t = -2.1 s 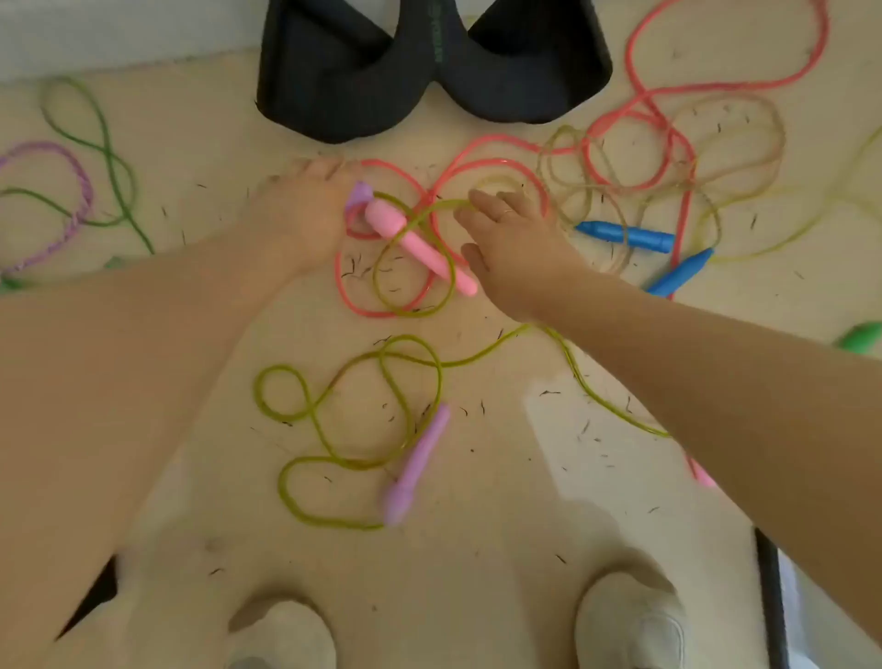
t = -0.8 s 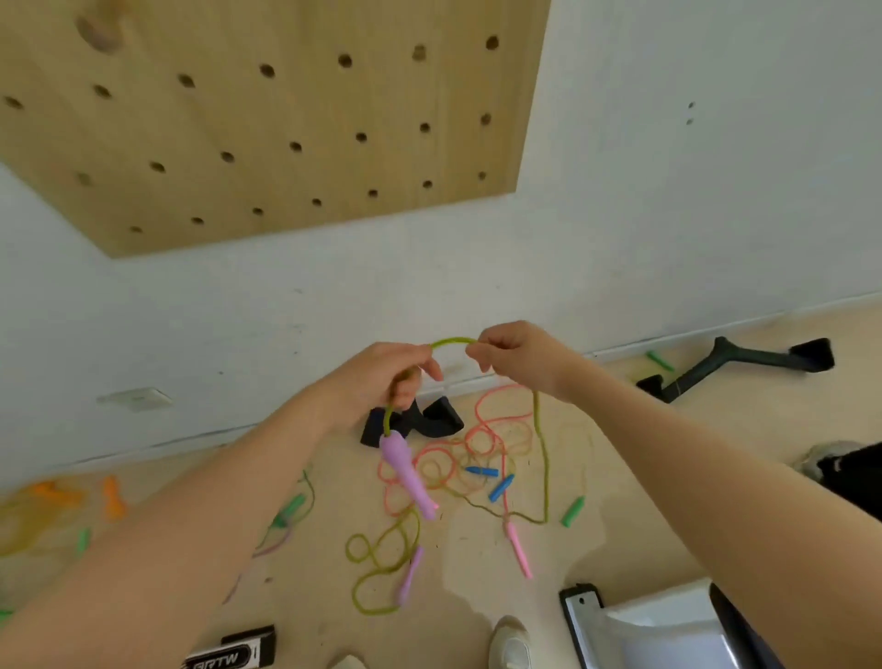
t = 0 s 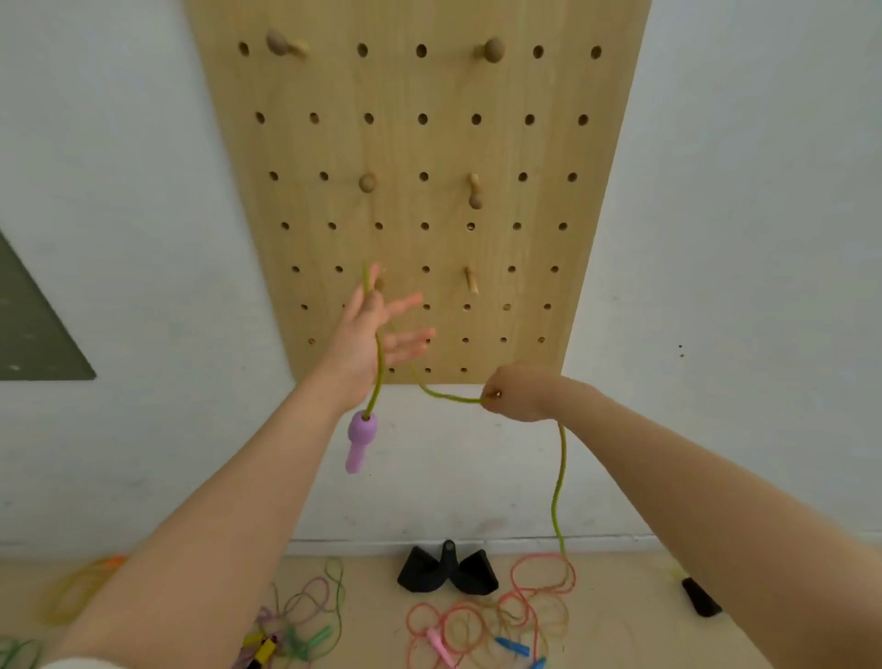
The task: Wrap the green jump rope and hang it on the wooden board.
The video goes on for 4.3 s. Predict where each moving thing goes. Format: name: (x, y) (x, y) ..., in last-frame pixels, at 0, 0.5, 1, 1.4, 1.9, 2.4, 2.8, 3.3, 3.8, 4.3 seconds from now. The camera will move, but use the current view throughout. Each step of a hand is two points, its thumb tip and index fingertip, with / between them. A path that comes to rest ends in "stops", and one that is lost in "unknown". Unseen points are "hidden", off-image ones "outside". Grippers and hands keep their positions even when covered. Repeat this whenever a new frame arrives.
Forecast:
green jump rope with purple handles: (400, 386) (313, 386) (291, 376) (325, 308) (407, 344) (400, 361) (370, 369) (341, 365) (402, 380) (371, 356)
left hand: (380, 287)/(376, 262) (366, 313)/(352, 349) (309, 283)/(282, 321) (290, 248)/(326, 229) (425, 309)/(427, 278) (399, 315)/(404, 346) (348, 306)/(355, 330) (321, 289)/(323, 329) (381, 346)/(408, 354) (336, 301)/(360, 277)
right hand: (490, 395)/(488, 411) (348, 340)/(359, 293) (329, 287)/(347, 306) (442, 325)/(431, 328) (433, 362)/(422, 371) (407, 325)/(393, 315) (386, 320)/(390, 331) (385, 322)/(375, 330) (435, 312)/(430, 335) (454, 397)/(446, 415)

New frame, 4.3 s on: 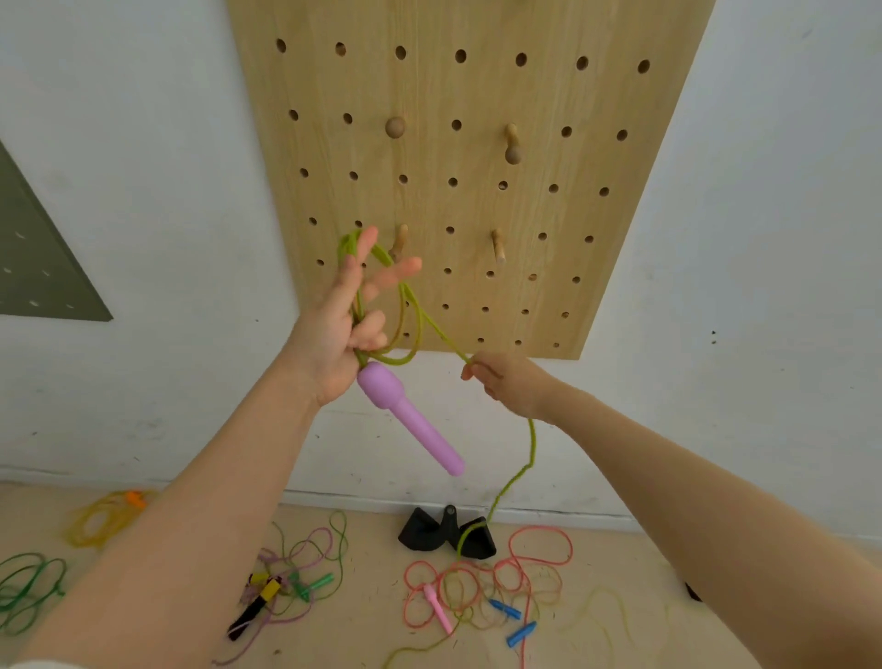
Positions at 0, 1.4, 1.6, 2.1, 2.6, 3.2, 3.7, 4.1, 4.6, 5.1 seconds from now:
green jump rope with purple handles: (389, 317) (395, 351) (390, 333) (432, 353) (405, 345) (289, 366) (271, 371) (341, 366) (382, 347) (494, 349)
left hand: (353, 253)/(381, 228) (368, 263)/(377, 307) (343, 246)/(365, 275) (405, 277)/(434, 341) (363, 271)/(370, 304) (299, 306)/(313, 317) (291, 301)/(274, 355) (311, 298)/(321, 326) (378, 286)/(390, 296) (517, 292)/(516, 345)
right hand: (472, 367)/(463, 385) (397, 292)/(389, 282) (415, 286)/(395, 270) (498, 236)/(474, 285) (400, 266)/(418, 297) (335, 406)/(341, 408) (283, 357)/(278, 328) (347, 300)/(350, 324) (439, 401)/(459, 420) (505, 317)/(534, 308)

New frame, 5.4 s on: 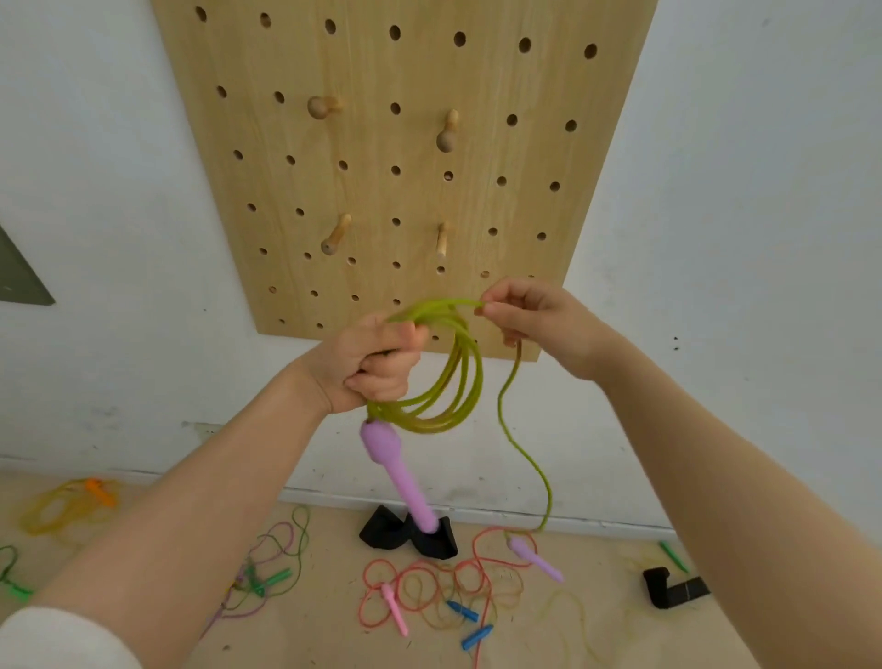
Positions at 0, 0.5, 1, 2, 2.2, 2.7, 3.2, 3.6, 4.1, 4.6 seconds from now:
green jump rope with purple handles: (434, 372) (350, 367) (327, 376) (333, 315) (323, 331) (287, 377) (226, 347) (203, 345) (290, 293) (319, 142)
left hand: (424, 320)/(397, 345) (349, 301)/(360, 318) (344, 296)/(345, 339) (302, 250)/(307, 270) (335, 300)/(339, 304) (295, 308)/(294, 363) (156, 281)/(181, 311) (207, 290)/(175, 315) (276, 269)/(280, 255) (287, 114)/(286, 93)
right hand: (481, 313)/(480, 321) (396, 419)/(397, 412) (323, 377)/(326, 321) (403, 368)/(393, 366) (321, 433)/(320, 403) (277, 339)/(317, 331) (283, 313)/(281, 318) (298, 253)/(308, 277) (304, 263)/(300, 261) (338, 103)/(338, 97)

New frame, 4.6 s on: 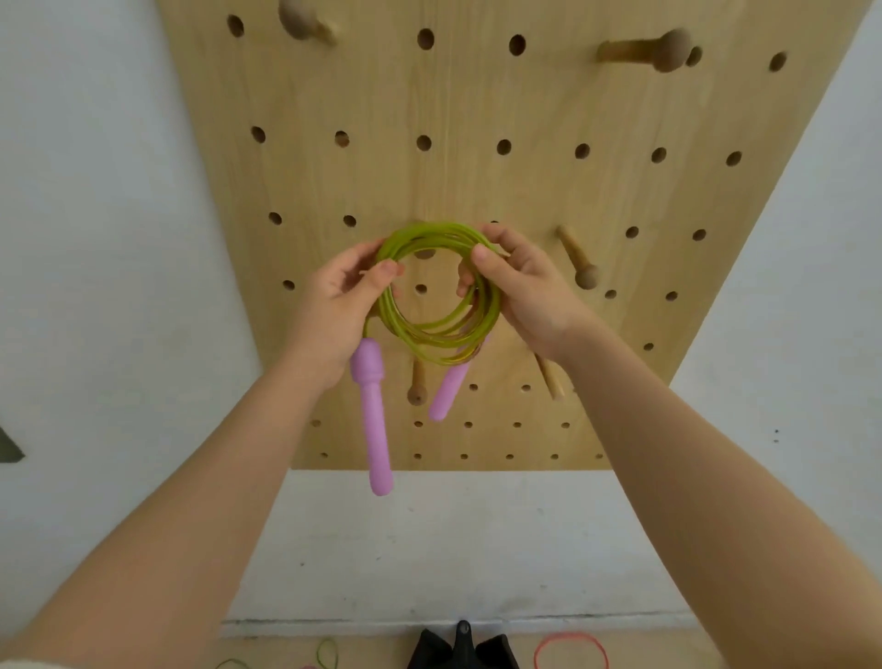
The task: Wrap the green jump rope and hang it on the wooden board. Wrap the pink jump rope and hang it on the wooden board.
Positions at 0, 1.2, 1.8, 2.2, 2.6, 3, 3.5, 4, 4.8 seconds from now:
green jump rope with purple handles: (436, 295) (426, 267) (424, 264) (420, 266) (439, 279) (439, 357) (425, 311) (422, 257) (426, 349)
left hand: (392, 262)/(394, 238) (398, 287)/(361, 214) (392, 276)/(353, 238) (393, 244)/(383, 242) (405, 260)/(376, 235) (418, 301)/(429, 298) (413, 282)/(419, 258) (398, 221)/(396, 200) (389, 565)/(383, 539)
right hand: (468, 249)/(457, 236) (456, 272)/(485, 219) (446, 270)/(471, 219) (425, 273)/(433, 267) (436, 242)/(438, 277) (437, 280)/(425, 342) (442, 298)/(439, 260) (447, 221)/(462, 205) (493, 577)/(490, 587)

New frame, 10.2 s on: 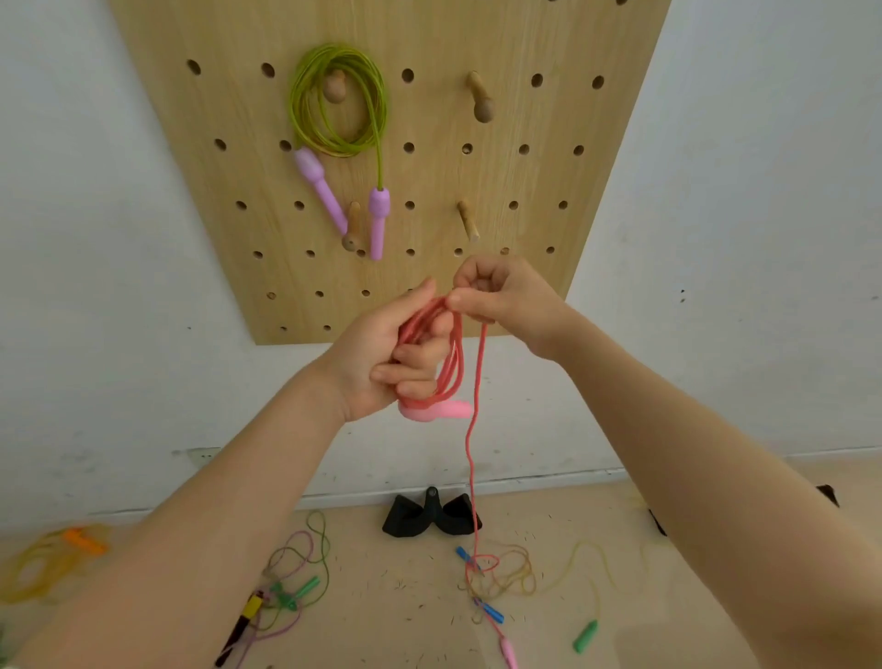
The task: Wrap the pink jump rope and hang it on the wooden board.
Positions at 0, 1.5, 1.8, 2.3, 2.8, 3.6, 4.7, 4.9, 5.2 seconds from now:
pink jump rope with pink handles: (441, 359) (399, 342) (425, 380) (372, 345) (421, 371) (367, 360) (436, 369) (378, 336) (410, 355)
left hand: (437, 283)/(452, 332) (429, 345)/(425, 352) (453, 303)/(455, 352) (347, 274)/(390, 259) (431, 319)/(455, 353) (387, 329)/(389, 341) (428, 313)/(453, 346) (374, 271)/(396, 280) (436, 356)/(429, 382)
right hand: (434, 299)/(463, 304) (414, 403)/(442, 408) (427, 304)/(454, 343) (476, 409)/(470, 430) (429, 333)/(441, 305) (405, 370)/(412, 373) (442, 330)/(445, 362) (427, 431)/(424, 432) (426, 401)/(431, 396)

